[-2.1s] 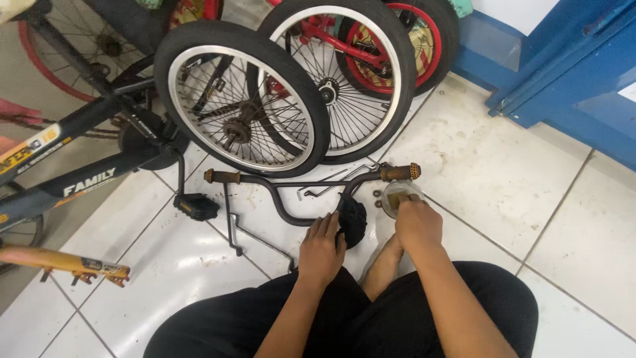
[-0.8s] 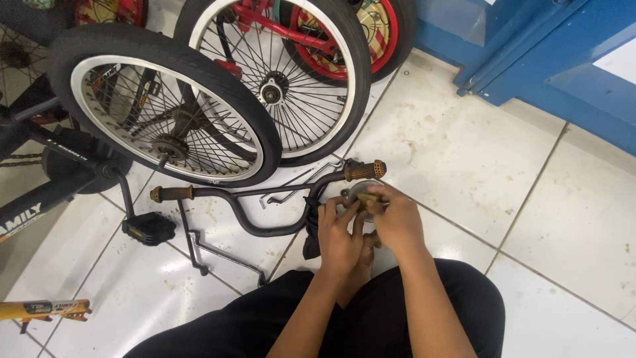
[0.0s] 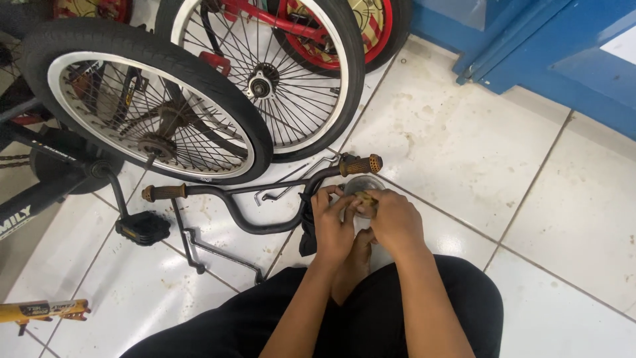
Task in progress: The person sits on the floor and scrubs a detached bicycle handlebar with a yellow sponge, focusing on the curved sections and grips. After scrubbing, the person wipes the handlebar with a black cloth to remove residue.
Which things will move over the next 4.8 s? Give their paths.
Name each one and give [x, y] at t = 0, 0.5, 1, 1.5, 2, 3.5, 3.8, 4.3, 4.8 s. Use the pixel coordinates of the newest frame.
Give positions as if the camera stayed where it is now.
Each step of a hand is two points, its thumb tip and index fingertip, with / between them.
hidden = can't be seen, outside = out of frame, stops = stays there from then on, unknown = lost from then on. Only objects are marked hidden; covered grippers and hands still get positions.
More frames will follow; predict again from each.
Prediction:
black handlebar with orange grips: [264, 187] [264, 187] [264, 187] [264, 187] [264, 187] [264, 187] [264, 187] [264, 199] [269, 215]
yellow sponge: [365, 199] [365, 198] [364, 196] [363, 200] [360, 195] [365, 191] [368, 188] [359, 200] [349, 201]
left hand: [353, 200]/[355, 204] [360, 201]/[358, 188] [353, 197]/[355, 196] [356, 200]/[357, 197] [354, 193]/[352, 197] [309, 202]/[304, 190] [306, 217]/[293, 216] [301, 230]/[289, 228] [305, 247]/[291, 249]
right hand: [376, 215]/[370, 195] [380, 203]/[375, 192] [358, 204]/[359, 194] [378, 196]/[378, 194] [370, 196]/[366, 184] [369, 198]/[370, 192] [366, 195]/[370, 190] [357, 205]/[364, 196] [339, 206]/[347, 199]

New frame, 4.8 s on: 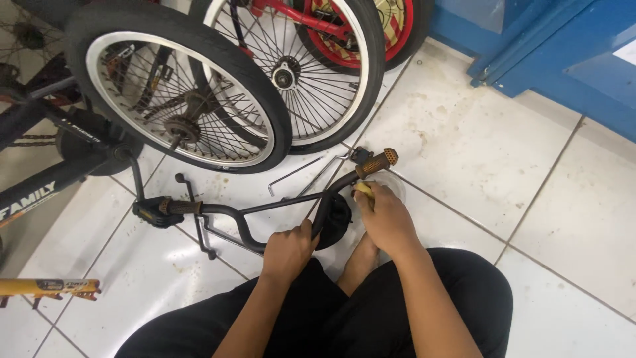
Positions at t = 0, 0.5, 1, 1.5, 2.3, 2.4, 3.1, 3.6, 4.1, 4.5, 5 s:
black handlebar with orange grips: [283, 203] [278, 209] [261, 229] [251, 247] [254, 247] [254, 250] [236, 269] [234, 277] [233, 276] [236, 279] [240, 280]
yellow sponge: [364, 189] [346, 197] [346, 205] [342, 209] [331, 216] [328, 209] [316, 217] [303, 238] [285, 258] [276, 253] [275, 257]
left hand: [317, 236]/[303, 236] [320, 240]/[306, 243] [322, 259]/[303, 260] [289, 243]/[256, 224] [275, 239]/[269, 236] [275, 244]/[268, 245] [264, 252]/[269, 233] [266, 257]/[271, 240] [264, 255]/[269, 240] [268, 264]/[262, 232] [273, 285]/[262, 227]
right hand: [355, 193]/[362, 188] [336, 199]/[337, 191] [333, 200]/[324, 195] [325, 200]/[313, 193] [337, 222]/[328, 207] [328, 216]/[332, 194] [321, 222]/[313, 217] [310, 247]/[301, 242] [296, 265]/[282, 262] [281, 261]/[270, 258] [285, 251]/[287, 241]

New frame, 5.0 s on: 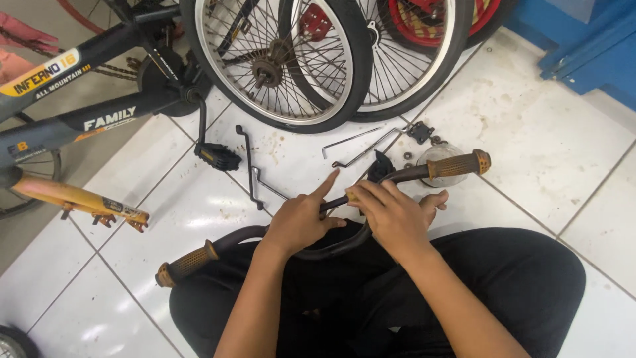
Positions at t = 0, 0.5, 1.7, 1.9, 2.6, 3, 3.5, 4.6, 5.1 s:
yellow sponge: [352, 197] [353, 196] [372, 204] [347, 212] [355, 212] [344, 214] [331, 216] [373, 202] [356, 214]
left hand: [342, 226]/[333, 173] [319, 219]/[311, 221] [334, 215]/[329, 215] [333, 213]/[327, 215] [334, 223]/[327, 219] [328, 224]/[325, 217] [324, 226]/[323, 214] [329, 228]/[327, 212] [333, 227]/[327, 212]
right hand: [364, 190]/[365, 184] [359, 202]/[353, 196] [377, 210]/[378, 206] [364, 211]/[364, 209] [368, 200]/[372, 199] [341, 221]/[343, 217] [335, 224]/[336, 219] [341, 223]/[343, 218] [368, 200]/[375, 206]

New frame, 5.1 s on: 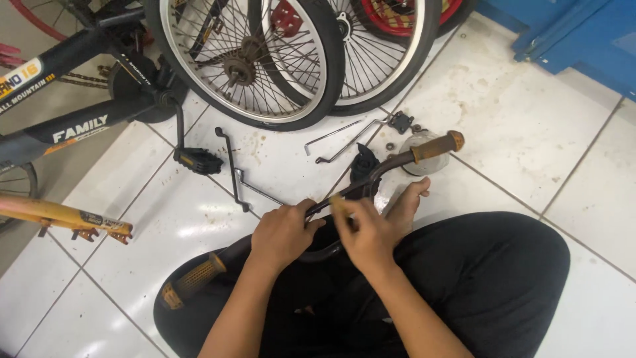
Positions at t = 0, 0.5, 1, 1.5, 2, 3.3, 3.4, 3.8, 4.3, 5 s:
black handlebar with orange grips: [314, 209] [321, 207] [315, 206] [311, 204] [310, 206] [320, 197] [318, 198] [321, 197] [313, 194] [309, 186]
yellow sponge: [338, 205] [403, 172] [370, 188] [361, 218] [354, 224] [390, 198] [392, 199] [400, 179] [389, 183] [355, 206]
left hand: [318, 221]/[312, 206] [325, 215]/[318, 210] [321, 212]/[314, 210] [315, 206]/[309, 203] [314, 207]/[308, 205] [344, 260]/[331, 201] [343, 263]/[339, 197] [336, 262]/[333, 207] [326, 258]/[326, 188] [326, 254]/[322, 180]
right hand: [350, 189]/[356, 194] [400, 175]/[406, 169] [371, 194]/[373, 188] [366, 222]/[359, 216] [357, 232]/[355, 229] [400, 198]/[387, 192] [403, 198]/[387, 192] [408, 181]/[407, 170] [396, 181]/[390, 174] [358, 212]/[355, 210]

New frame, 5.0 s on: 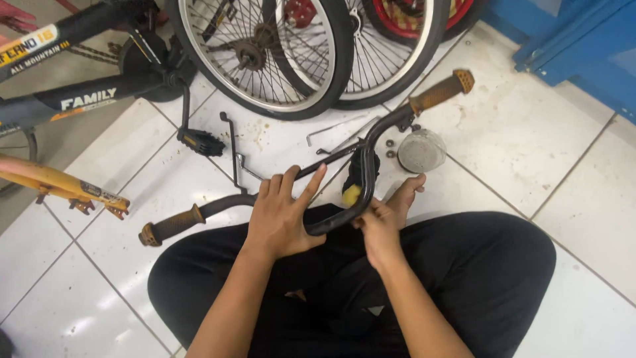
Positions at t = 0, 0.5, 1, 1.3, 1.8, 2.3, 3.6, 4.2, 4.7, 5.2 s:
black handlebar with orange grips: [310, 169] [308, 166] [301, 161] [294, 162] [298, 161] [301, 161] [299, 160] [321, 180] [318, 189] [314, 192]
yellow sponge: [352, 195] [358, 193] [389, 193] [356, 192] [361, 182] [359, 185] [350, 190] [408, 149] [429, 147] [423, 150]
left hand: [321, 237]/[323, 164] [324, 226]/[320, 159] [322, 219]/[317, 156] [315, 216]/[313, 155] [319, 215]/[321, 156] [320, 214]/[322, 155] [321, 214]/[319, 155] [326, 244]/[326, 176] [324, 250]/[326, 190] [314, 250]/[332, 200]
right hand: [354, 200]/[352, 198] [365, 199]/[364, 187] [390, 183]/[395, 179] [349, 195]/[358, 183] [364, 186]/[367, 180] [356, 185]/[362, 182] [348, 187]/[348, 183] [408, 155]/[415, 144] [434, 152]/[442, 142] [433, 160]/[428, 150]

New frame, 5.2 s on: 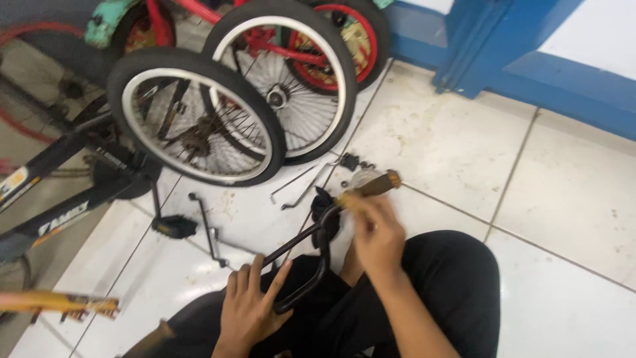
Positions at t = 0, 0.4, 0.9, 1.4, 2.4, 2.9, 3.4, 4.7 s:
black handlebar with orange grips: [276, 255] [274, 255] [273, 252] [270, 246] [295, 230] [305, 223] [301, 232] [290, 207]
yellow sponge: [347, 202] [357, 199] [352, 194] [328, 218] [359, 205] [370, 202] [321, 220] [282, 235]
left hand: [291, 309]/[289, 260] [291, 306]/[285, 260] [295, 300]/[282, 255] [298, 296]/[278, 247] [232, 291]/[221, 291] [253, 302]/[243, 311] [270, 321]/[261, 322] [277, 318]/[266, 318]
right hand: [357, 208]/[350, 201] [358, 209]/[361, 199] [363, 201]/[356, 203] [329, 219]/[329, 214] [363, 207]/[358, 214] [371, 210]/[374, 204] [330, 223]/[323, 221] [282, 242]/[286, 232]

